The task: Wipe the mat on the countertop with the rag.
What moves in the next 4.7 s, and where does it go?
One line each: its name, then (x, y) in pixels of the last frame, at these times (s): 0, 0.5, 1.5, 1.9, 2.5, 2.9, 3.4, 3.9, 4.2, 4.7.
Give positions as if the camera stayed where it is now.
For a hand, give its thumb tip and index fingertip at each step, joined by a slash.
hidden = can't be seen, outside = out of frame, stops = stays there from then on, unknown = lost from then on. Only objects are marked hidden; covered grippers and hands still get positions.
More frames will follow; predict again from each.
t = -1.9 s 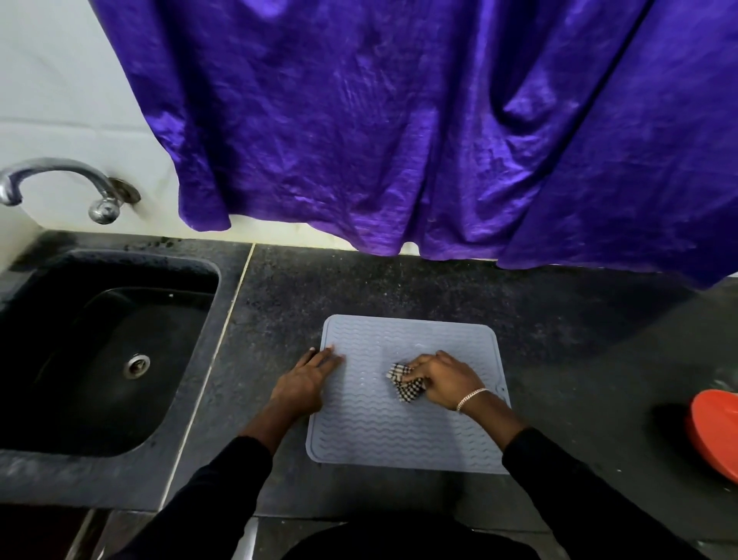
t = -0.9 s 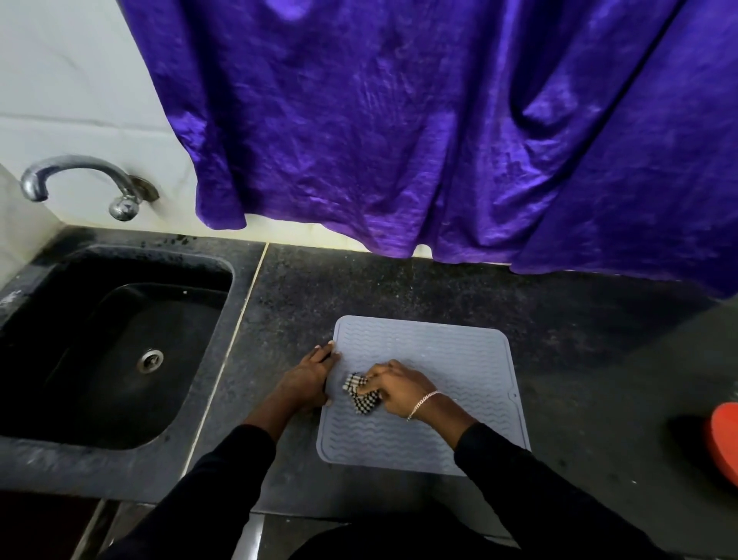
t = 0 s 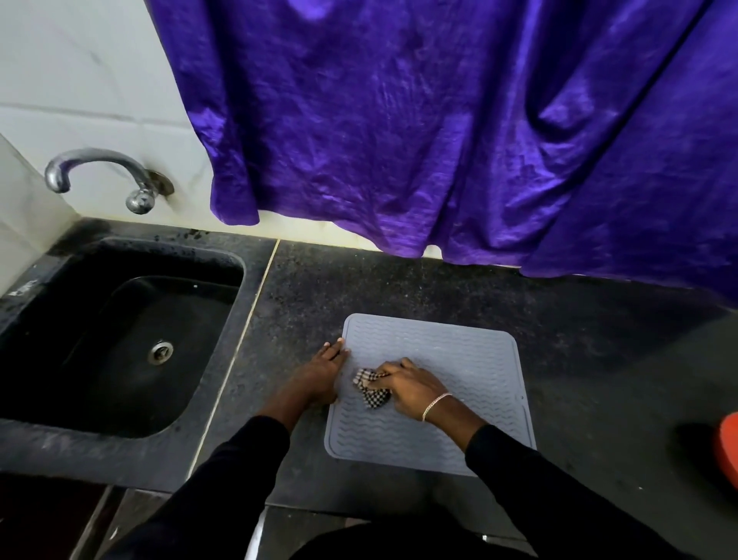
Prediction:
black and white checkered rag: (372, 388) (347, 406) (411, 405) (395, 414) (413, 417) (458, 409) (458, 420) (455, 420) (489, 418) (486, 423)
left hand: (338, 394)/(342, 341) (337, 385)/(343, 344) (338, 405)/(344, 349) (336, 398)/(346, 351) (337, 418)/(350, 374) (335, 420)/(350, 376) (337, 416)/(347, 374) (342, 423)/(347, 373) stops
right hand: (392, 400)/(364, 383) (362, 424)/(340, 407) (433, 415)/(405, 400) (417, 424)/(389, 411) (433, 424)/(405, 410) (482, 420)/(451, 406) (477, 431)/(450, 416) (476, 432)/(449, 417) (512, 431)/(481, 414) (512, 436)/(480, 420)

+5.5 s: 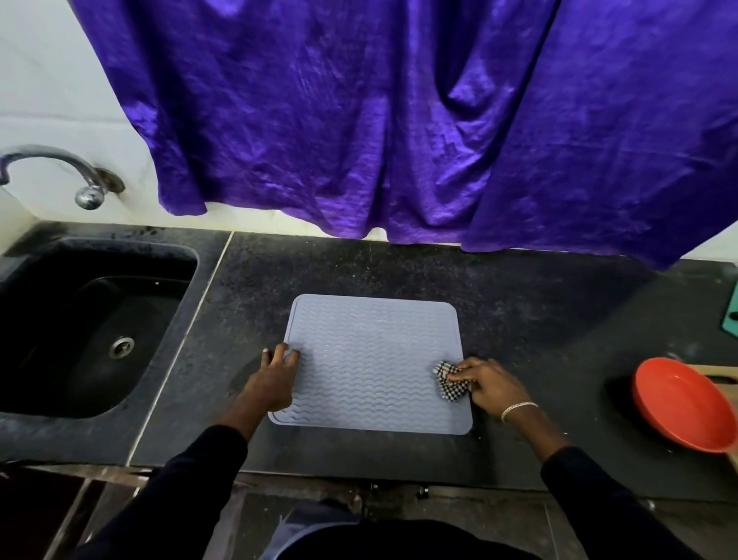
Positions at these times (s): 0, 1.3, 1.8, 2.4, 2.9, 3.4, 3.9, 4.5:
black and white checkered rag: (452, 380) (455, 398) (419, 396) (390, 388) (399, 381) (395, 394) (349, 391) (334, 387)
right hand: (475, 391)/(447, 377) (483, 412)/(451, 399) (446, 410)/(415, 397) (414, 395)/(387, 386) (427, 391)/(395, 379) (421, 401)/(391, 392) (373, 401)/(345, 390) (353, 396)/(330, 384)

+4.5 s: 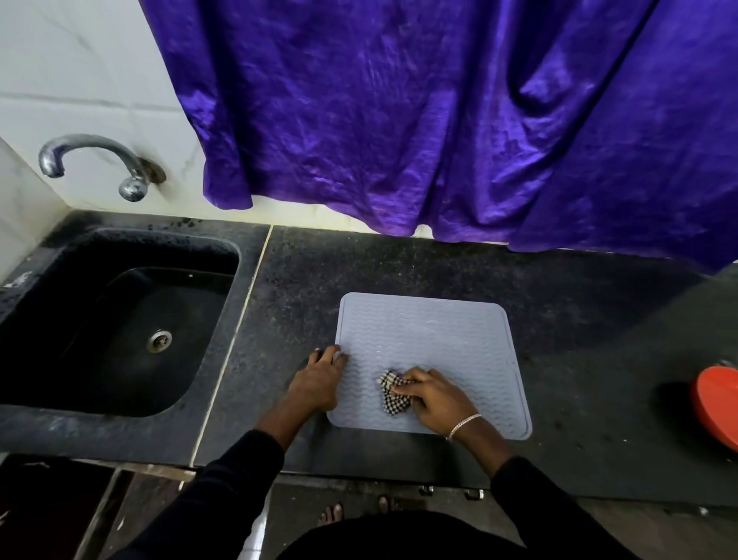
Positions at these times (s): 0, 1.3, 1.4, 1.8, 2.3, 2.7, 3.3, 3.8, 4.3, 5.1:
black and white checkered rag: (395, 391) (374, 386) (363, 391) (382, 389) (371, 393) (340, 404) (363, 396) (383, 404) (379, 416) (430, 415)
right hand: (416, 401)/(391, 388) (384, 398)/(370, 385) (375, 403)/(360, 389) (397, 400)/(378, 389) (386, 404)/(366, 391) (354, 411)/(338, 400) (377, 405)/(363, 394) (398, 412)/(380, 403) (393, 429)/(375, 414) (447, 426)/(425, 415)

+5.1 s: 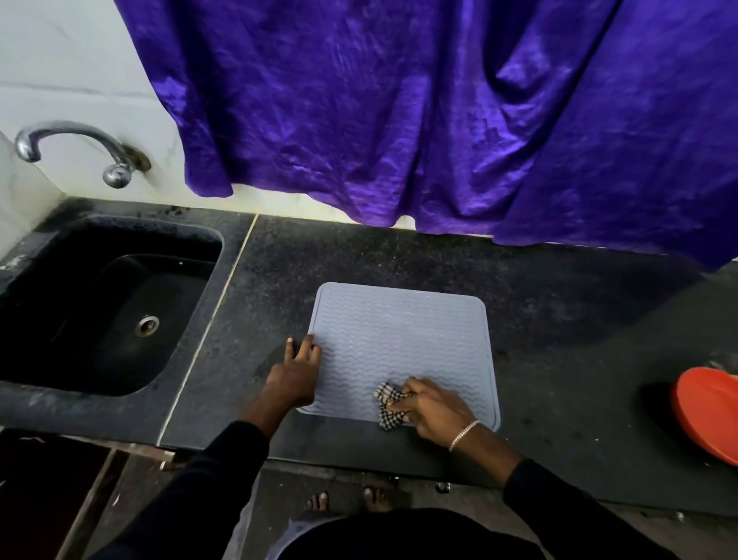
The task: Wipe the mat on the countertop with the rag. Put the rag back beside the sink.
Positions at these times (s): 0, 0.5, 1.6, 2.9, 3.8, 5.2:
black and white checkered rag: (393, 405) (399, 407) (481, 415) (508, 420) (421, 364) (132, 259)
left hand: (302, 387)/(314, 346) (303, 386)/(315, 346) (303, 388)/(313, 348) (303, 388)/(313, 347) (402, 337)/(399, 335) (163, 264)/(171, 265)
right hand: (409, 417)/(388, 405) (404, 415)/(389, 402) (492, 424)/(467, 409) (513, 428)/(490, 412) (412, 371)/(401, 341) (189, 265)/(193, 257)

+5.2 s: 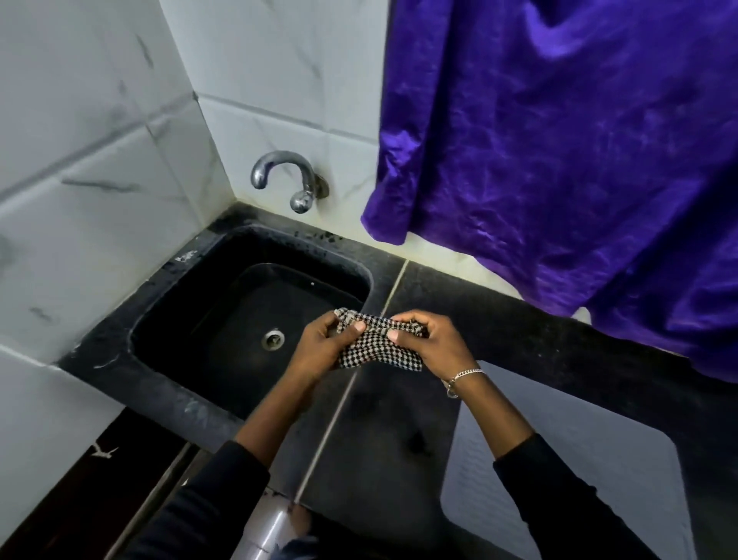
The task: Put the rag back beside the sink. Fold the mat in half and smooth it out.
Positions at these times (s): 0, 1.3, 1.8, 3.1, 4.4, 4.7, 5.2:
black and white checkered rag: (378, 342) (235, 208) (240, 210) (240, 218) stops
grey ribbed silicone mat: (574, 468) (574, 468) (574, 468) (574, 468) (565, 483) (566, 483) (575, 489)
left hand: (363, 325)/(361, 322) (220, 217)/(210, 197) (224, 217)/(224, 207) (368, 325)/(367, 292) (487, 438)/(464, 410) (491, 439)/(466, 418) (486, 430)/(482, 436)
right hand: (390, 334)/(391, 324) (253, 211)/(246, 196) (252, 217)/(253, 214) (398, 326)/(414, 304) (666, 520)/(693, 522) (660, 517)/(694, 520) (688, 524)/(682, 514)

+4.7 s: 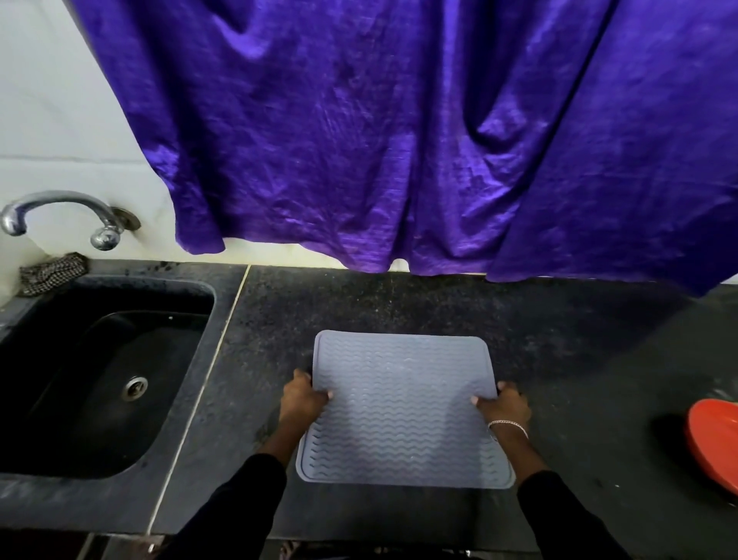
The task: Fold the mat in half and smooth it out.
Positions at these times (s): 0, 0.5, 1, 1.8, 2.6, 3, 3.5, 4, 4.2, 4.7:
left hand: (331, 395)/(310, 386) (323, 389)/(313, 395) (367, 367)/(361, 377) (403, 376)/(404, 380) (403, 375)/(408, 375) (404, 375)/(409, 376) (411, 372)/(409, 373) (414, 374)/(409, 373) (407, 374)/(411, 376) (405, 375)/(417, 364)
right hand: (472, 403)/(498, 394) (487, 399)/(485, 394) (453, 378)/(452, 369) (415, 382)/(413, 367) (420, 385)/(414, 371) (419, 388)/(414, 373) (411, 387)/(414, 373) (408, 390)/(411, 379) (407, 392)/(413, 380) (414, 392)/(413, 387)

